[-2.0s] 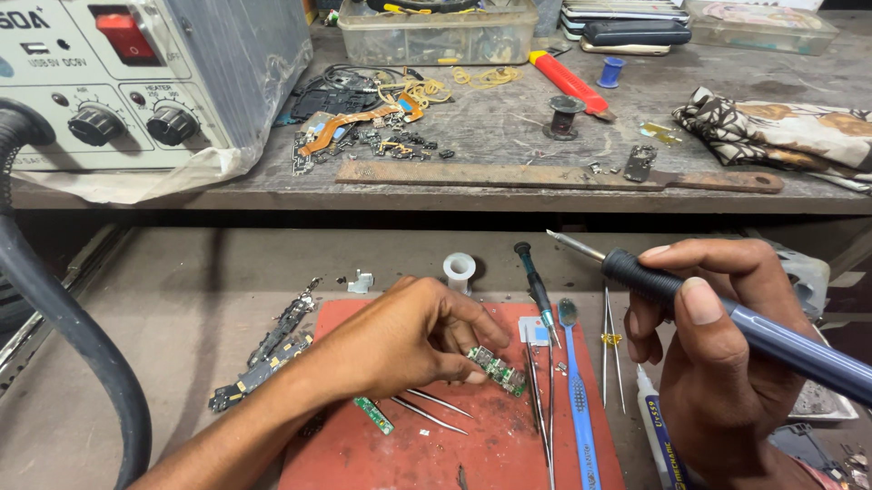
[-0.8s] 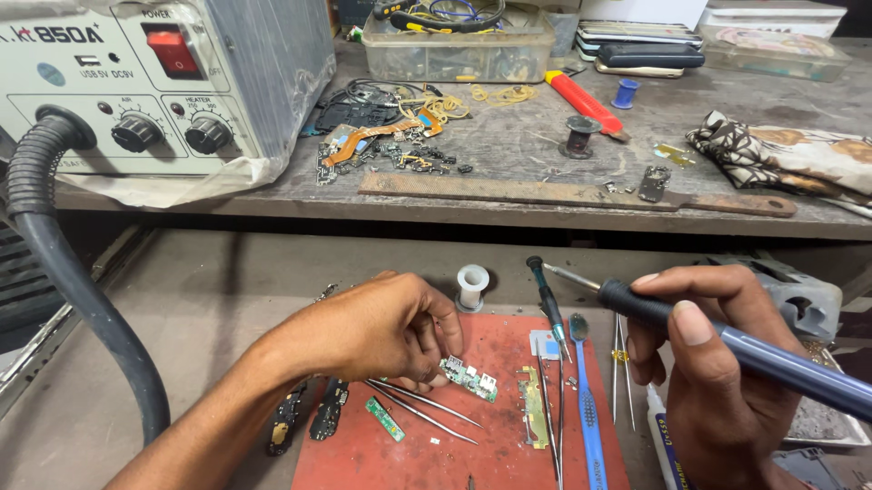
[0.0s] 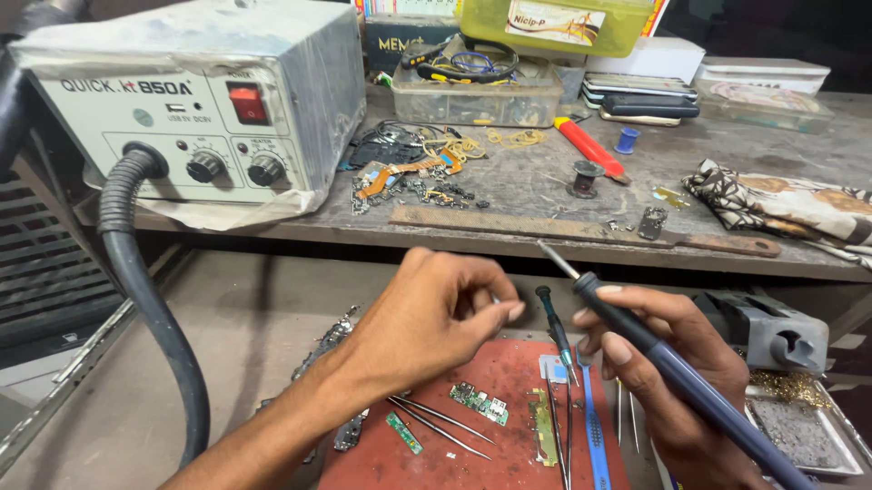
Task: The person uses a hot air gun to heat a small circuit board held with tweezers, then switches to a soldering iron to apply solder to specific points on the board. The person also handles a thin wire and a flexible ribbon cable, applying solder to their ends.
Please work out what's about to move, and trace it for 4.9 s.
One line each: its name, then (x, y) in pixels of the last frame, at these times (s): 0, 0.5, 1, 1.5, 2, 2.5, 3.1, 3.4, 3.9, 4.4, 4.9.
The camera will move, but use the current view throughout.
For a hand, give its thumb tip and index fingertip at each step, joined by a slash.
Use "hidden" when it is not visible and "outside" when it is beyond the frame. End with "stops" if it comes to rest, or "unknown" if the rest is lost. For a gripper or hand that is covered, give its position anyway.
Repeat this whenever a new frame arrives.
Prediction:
blue soldering iron: (659, 354) (655, 329) (658, 310) (660, 312) (666, 316) (663, 318) (656, 327) (657, 328) (662, 333) stops
thin black cable: (392, 131) (392, 131) hidden hidden hidden hidden (432, 101) (425, 145) (432, 150) (419, 150) (448, 14)
left hand: (511, 307)/(507, 310) (473, 212)/(463, 210) (462, 164)/(435, 155) (455, 152)/(417, 152) (403, 149)/(417, 144) (406, 157)/(415, 156) (403, 122)/(418, 121) (409, 134)/(422, 131) (406, 157)/(406, 146) (398, 121)/(399, 120) (409, 44)/(412, 46)
right hand: (613, 344)/(607, 296) (619, 337)/(605, 259) (636, 312)/(604, 244) (650, 319)/(612, 250) (655, 325)/(617, 254) (652, 329)/(614, 260) (644, 339)/(606, 269) (646, 342)/(606, 270) (648, 349)/(607, 274) stops

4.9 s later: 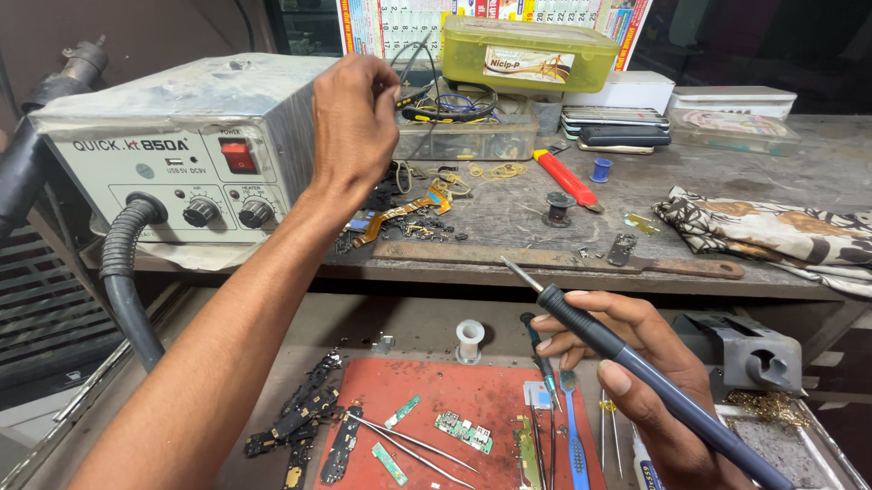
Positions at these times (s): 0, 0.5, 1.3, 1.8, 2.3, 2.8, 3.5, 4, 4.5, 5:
blue soldering iron: (625, 354) (622, 351) (639, 336) (643, 334) (645, 334) (647, 343) (660, 346) (640, 355) (622, 359) (624, 360)
thin black cable: (426, 57) (433, 38) (467, 86) (401, 86) (476, 158) (526, 203) (426, 299) (370, 321) (419, 368) (461, 361)
olive-green circuit board: hidden hidden hidden hidden (491, 298) hidden hidden (599, 357) (587, 364) (590, 361)
left hand: (389, 87)/(392, 89) (383, 50)/(379, 52) (427, 101)/(423, 88) (368, 67)/(375, 55) (442, 156)/(462, 146) (485, 201)/(507, 190) (363, 247)/(364, 239) (308, 303)/(321, 294) (339, 331)/(338, 321) (520, 356)/(511, 346)
right hand: (610, 368)/(576, 296) (605, 365)/(573, 295) (584, 357)/(600, 288) (564, 370)/(610, 276) (554, 385)/(612, 273) (575, 352)/(621, 284) (587, 340)/(630, 287) (571, 352)/(606, 297) (560, 362)/(583, 308) (559, 364)/(584, 305)

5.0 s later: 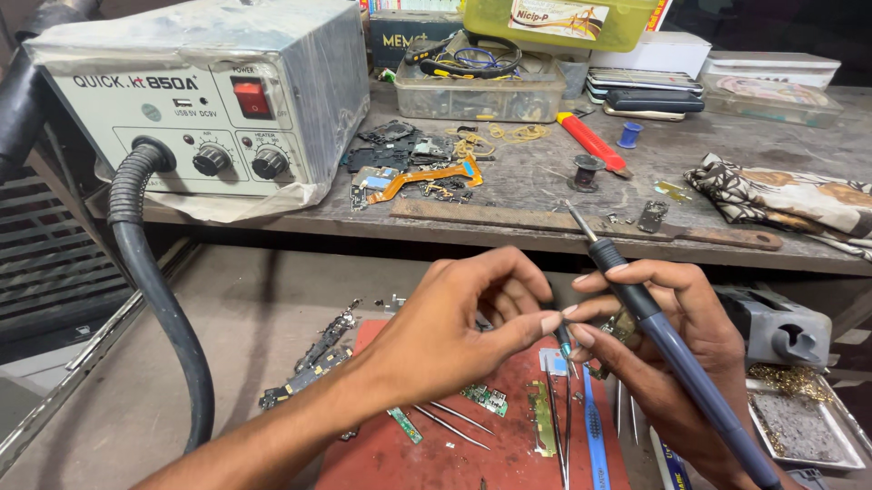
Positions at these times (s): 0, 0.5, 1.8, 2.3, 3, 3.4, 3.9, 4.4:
blue soldering iron: (658, 329) (663, 327) (653, 331) (652, 334) (646, 339) (645, 341) (667, 340) (725, 343)
thin black cable: (484, 324) (471, 354) (418, 310) (491, 316) (493, 319) (490, 316) (482, 308) (474, 292)
olive-green circuit board: (620, 329) (583, 338) (566, 343) (561, 343) (555, 346) (550, 347) (545, 334) (532, 295)
left hand: (550, 320)/(539, 310) (525, 308)/(537, 298) (538, 319)/(543, 327) (533, 310)/(540, 322) (540, 334)/(543, 338) (526, 322)/(540, 338) (527, 319)/(533, 323) (511, 292)/(525, 291)
right hand: (586, 332)/(618, 271) (607, 316)/(623, 271) (593, 324)/(613, 276) (591, 328)/(613, 280) (583, 344)/(607, 286) (582, 346)/(605, 287) (606, 324)/(633, 285) (666, 316)/(665, 291)

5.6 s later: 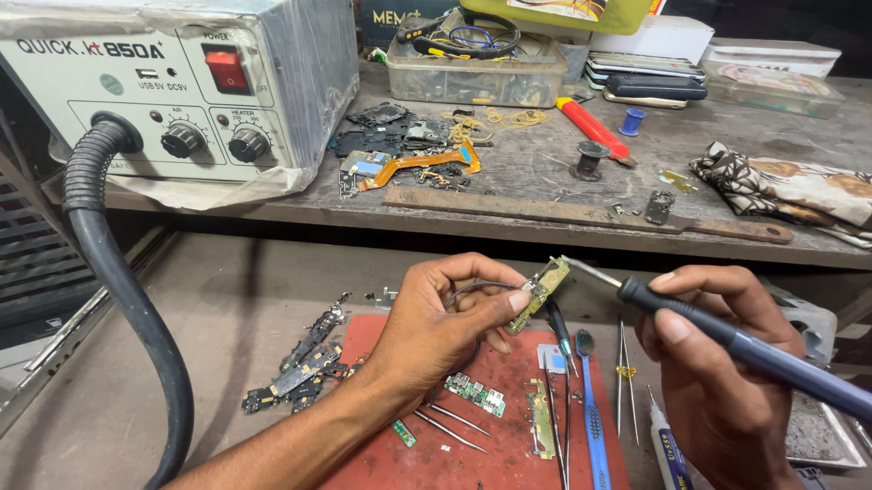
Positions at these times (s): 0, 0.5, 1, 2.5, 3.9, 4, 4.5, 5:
blue soldering iron: (736, 343) (726, 350) (713, 349) (713, 348) (712, 351) (713, 351) (721, 356) (733, 355)
thin black cable: (477, 284) (479, 285) (480, 287) (480, 288) (484, 294) (484, 293) (481, 292) (488, 303)
olive-green circuit board: (538, 294) (542, 293) (543, 297) (546, 299) (550, 303) (551, 303) (548, 301) (557, 310)
left hand: (520, 301)/(525, 289) (522, 302)/(529, 290) (525, 305)/(532, 291) (527, 305)/(533, 295) (530, 312)/(529, 302) (530, 313)/(528, 302) (528, 307)/(525, 299) (535, 324)/(531, 316)
right hand: (668, 320)/(664, 293) (650, 317)/(662, 297) (635, 320)/(648, 301) (636, 318)/(648, 305) (637, 323)/(647, 312) (636, 324)/(647, 312) (649, 321)/(660, 307) (683, 317)/(664, 286)

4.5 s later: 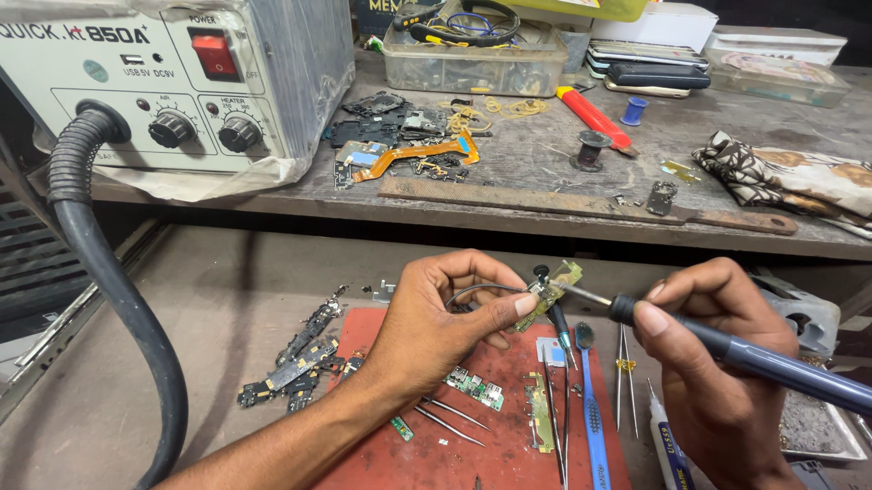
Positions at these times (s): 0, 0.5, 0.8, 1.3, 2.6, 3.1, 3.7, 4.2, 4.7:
blue soldering iron: (725, 350) (738, 350) (720, 342) (700, 343) (698, 341) (699, 348) (703, 347) (696, 350) (717, 342)
thin black cable: (480, 286) (487, 297) (491, 306) (500, 321) (494, 318) (495, 322) (493, 325) (495, 327) (462, 285)
olive-green circuit board: (548, 294) (557, 304) (566, 323) (572, 344) (573, 344) (567, 355) (573, 356) (570, 361) (524, 285)
left hand: (527, 301)/(524, 292) (534, 318)/(531, 310) (540, 334)/(535, 325) (547, 351)/(548, 342) (548, 353)/(551, 353) (548, 350)/(550, 350) (546, 348)/(543, 342) (548, 359)/(542, 347) (507, 291)/(511, 261)
right hand: (651, 315)/(662, 301) (687, 311)/(667, 279) (638, 308)/(631, 273) (604, 326)/(614, 276) (601, 324)/(612, 277) (596, 328)/(607, 286) (602, 323)/(612, 283) (595, 332)/(605, 287) (661, 322)/(646, 296)

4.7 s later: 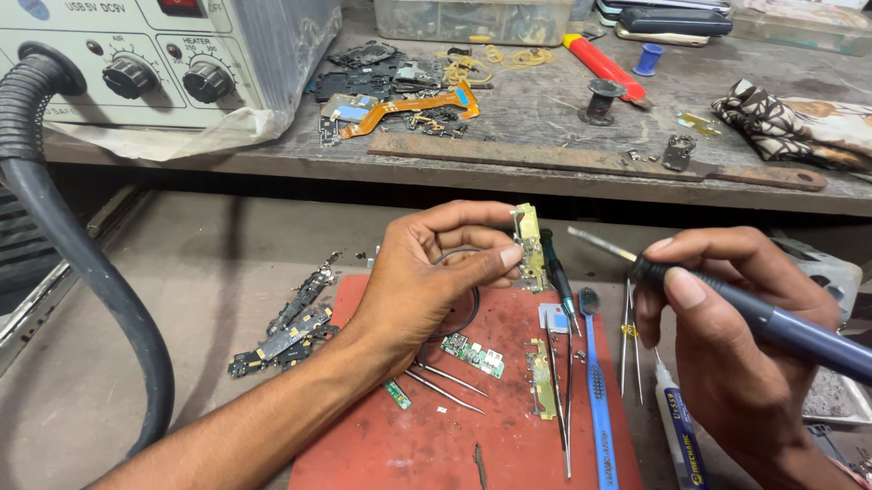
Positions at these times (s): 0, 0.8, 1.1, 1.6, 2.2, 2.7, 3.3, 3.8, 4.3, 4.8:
blue soldering iron: (743, 306) (717, 321) (709, 323) (710, 323) (708, 326) (708, 330) (707, 326) (705, 327) (705, 328) (734, 305)
olive-green circuit board: (529, 248) (521, 231) (522, 231) (524, 230) (522, 231) (523, 232) (526, 235) (526, 236) (528, 237) (534, 243)
left hand: (509, 254)/(514, 223) (506, 244)/(507, 225) (506, 243)/(505, 230) (506, 244)/(507, 232) (507, 245)/(508, 234) (508, 244)/(506, 236) (510, 250)/(508, 239) (512, 250)/(510, 240) (512, 251)/(510, 241) (514, 254)/(517, 242)
right hand: (680, 285)/(664, 258) (630, 294)/(636, 270) (622, 301)/(633, 275) (623, 299)/(633, 276) (618, 301)/(630, 277) (620, 306)/(632, 283) (619, 301)/(631, 278) (617, 302)/(629, 278) (617, 304)/(629, 280) (665, 264)/(647, 233)

